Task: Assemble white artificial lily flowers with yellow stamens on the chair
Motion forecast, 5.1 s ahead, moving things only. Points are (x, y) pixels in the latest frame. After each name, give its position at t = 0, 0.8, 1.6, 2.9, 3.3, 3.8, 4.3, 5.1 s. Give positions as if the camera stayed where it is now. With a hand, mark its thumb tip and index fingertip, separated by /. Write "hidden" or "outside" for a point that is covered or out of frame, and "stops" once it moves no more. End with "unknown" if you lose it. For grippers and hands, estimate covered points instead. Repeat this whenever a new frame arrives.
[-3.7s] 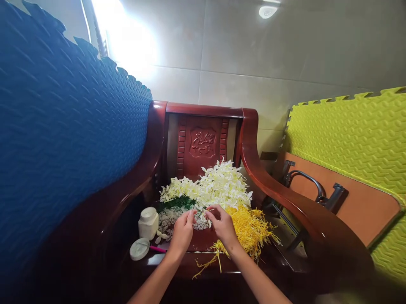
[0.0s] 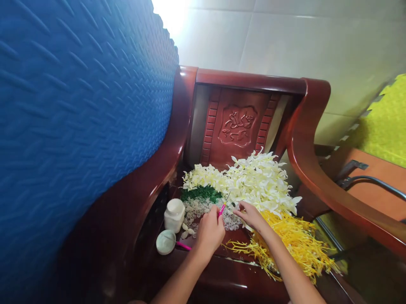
pink-handled needle tool: (221, 211) (221, 197) (218, 192) (216, 191) (221, 194) (219, 193) (210, 187) (201, 186)
yellow stamen strand: (226, 203) (223, 189) hidden hidden hidden hidden hidden hidden
left hand: (220, 216)/(222, 218) (223, 200)/(225, 204) (239, 199)/(230, 192) (231, 197)/(226, 196) (236, 201)/(229, 201) (228, 196)/(225, 200) (213, 189)/(216, 198) (203, 190)/(207, 191)
right hand: (235, 210)/(238, 211) (238, 210)/(236, 211) (239, 197)/(241, 193) (237, 201)/(233, 201) (236, 199)/(234, 200) (240, 197)/(237, 201) (253, 207)/(248, 204) (216, 179)/(214, 179)

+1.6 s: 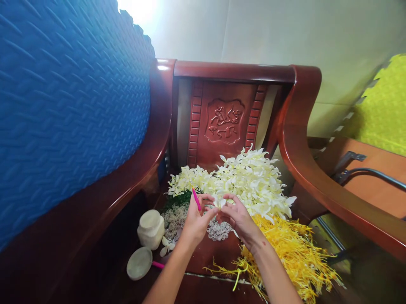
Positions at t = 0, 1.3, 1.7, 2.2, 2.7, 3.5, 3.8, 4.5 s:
pink-handled needle tool: (197, 200) (196, 199) (202, 201) (200, 200) (190, 194) (181, 192) (182, 192) (198, 207)
white lily petal piece: hidden hidden hidden hidden hidden hidden (196, 186) (206, 193)
left hand: (219, 208)/(211, 199) (213, 204)/(207, 204) (218, 210)/(211, 209) (210, 203)/(207, 209) (194, 196)/(197, 206) (184, 197)/(188, 198) (185, 197)/(181, 197) (196, 214)/(198, 217)
right hand: (220, 206)/(224, 199) (220, 209)/(216, 208) (218, 207)/(217, 207) (225, 204)/(222, 207) (241, 213)/(237, 209) (203, 182)/(201, 182) (196, 184)/(195, 184) (204, 190)/(205, 191)

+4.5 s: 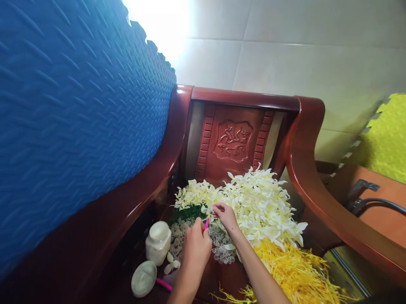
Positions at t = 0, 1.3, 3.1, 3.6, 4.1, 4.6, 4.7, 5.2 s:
pink-handled needle tool: (207, 224) (209, 224) (221, 215) (226, 224) (227, 225) (224, 227) (223, 228) (220, 226)
yellow stamen strand: (209, 216) (211, 217) (224, 206) (233, 218) (235, 218) hidden hidden hidden
white lily petal piece: (214, 210) (214, 211) (221, 208) (228, 216) (231, 216) (228, 219) stops
left hand: (205, 232)/(206, 235) (211, 228)/(207, 234) (223, 222)/(220, 224) (227, 227)/(228, 229) (227, 228)/(229, 232) (223, 229)/(226, 242) (222, 230)/(224, 242) (225, 224)/(226, 227)
right hand: (213, 207)/(213, 208) (218, 208)/(214, 211) (303, 238)/(276, 215) (239, 214)/(232, 210) (244, 214)/(241, 209) (234, 217)/(232, 218) (233, 218)/(230, 220) (244, 212)/(233, 208)

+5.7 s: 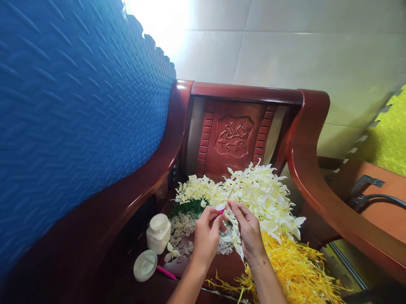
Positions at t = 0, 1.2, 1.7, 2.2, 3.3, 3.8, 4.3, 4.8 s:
pink-handled needle tool: (221, 212) (218, 216) (192, 196) (200, 199) (207, 216) (202, 213) (203, 212) (203, 216)
white lily petal piece: (221, 207) (224, 210) (195, 193) (202, 195) (203, 205) (198, 207) stops
left hand: (223, 215)/(224, 215) (220, 216)/(220, 223) (196, 198)/(193, 202) (204, 199)/(199, 205) (227, 220)/(221, 210) (220, 210)/(218, 212) (220, 210)/(218, 214) (217, 208)/(217, 206)
right hand: (232, 206)/(228, 203) (229, 207)/(226, 205) (208, 202)/(205, 198) (202, 201)/(200, 199) (224, 212)/(223, 221) (222, 221)/(219, 217) (226, 213)/(227, 214) (228, 213)/(226, 214)

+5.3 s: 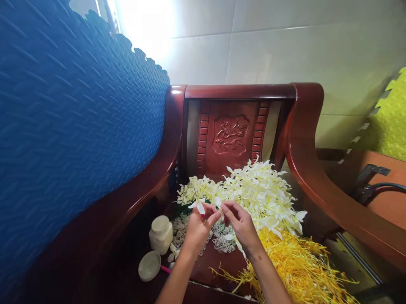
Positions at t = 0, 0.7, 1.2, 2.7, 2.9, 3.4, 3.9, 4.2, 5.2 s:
white lily petal piece: (199, 206) (200, 207) (205, 208) (199, 207) (200, 207) (208, 214) (221, 218) (222, 219) (221, 214)
white lily petal piece: (219, 205) (224, 206) (232, 211) (222, 211) (226, 209) (226, 209) (237, 204) (237, 204) (232, 207)
left hand: (220, 212)/(215, 214) (225, 219)/(217, 217) (228, 224)/(222, 218) (219, 211)/(215, 214) (221, 212)/(216, 214) (222, 218)/(223, 221) (224, 224)/(227, 235) (224, 226)/(226, 238) unknown
right hand: (223, 206)/(221, 209) (223, 211)/(222, 211) (224, 214)/(227, 216) (226, 206)/(224, 207) (226, 206)/(226, 206) (225, 206)/(227, 205) (236, 202)/(236, 203) (235, 202)/(234, 202) (235, 204)/(231, 207)

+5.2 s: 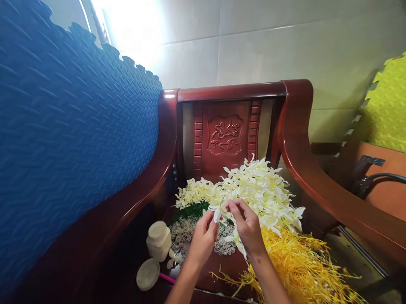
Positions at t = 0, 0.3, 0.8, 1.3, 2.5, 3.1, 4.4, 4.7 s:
yellow stamen strand: hidden hidden hidden hidden hidden (211, 232) (212, 226) (211, 220)
white lily petal piece: (217, 216) (216, 214) (213, 213) (213, 214) (220, 220) (208, 229) (211, 228) (210, 222)
white lily petal piece: (226, 208) (222, 208) (218, 212) (217, 215) (225, 225) (210, 234) (214, 229) (212, 224)
right hand: (229, 204)/(225, 208) (225, 208)/(222, 207) (221, 211)/(218, 208) (223, 212)/(220, 209) (232, 208)/(219, 205) (217, 217)/(219, 224) (220, 215)/(221, 219) (223, 208)/(219, 210)

